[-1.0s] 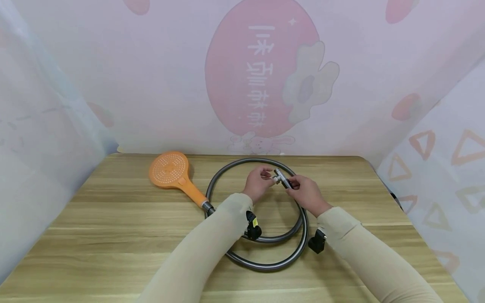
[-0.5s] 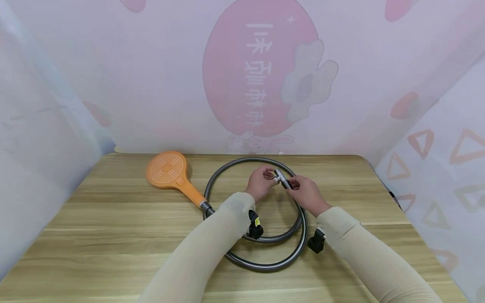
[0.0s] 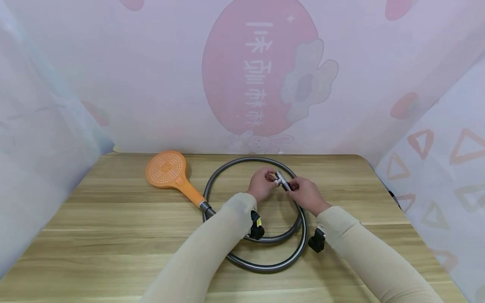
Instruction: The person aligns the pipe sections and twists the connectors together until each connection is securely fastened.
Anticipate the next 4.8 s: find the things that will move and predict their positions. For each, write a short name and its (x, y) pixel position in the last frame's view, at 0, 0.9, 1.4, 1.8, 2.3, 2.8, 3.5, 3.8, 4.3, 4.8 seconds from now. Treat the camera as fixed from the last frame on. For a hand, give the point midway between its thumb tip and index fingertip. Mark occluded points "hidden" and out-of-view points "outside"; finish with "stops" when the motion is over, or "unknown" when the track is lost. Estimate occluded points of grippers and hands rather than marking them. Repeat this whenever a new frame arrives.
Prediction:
left hand: (268, 178) (269, 182) (269, 183) (268, 184) (268, 184) (268, 186) (269, 186) (269, 186) (266, 181) (255, 173)

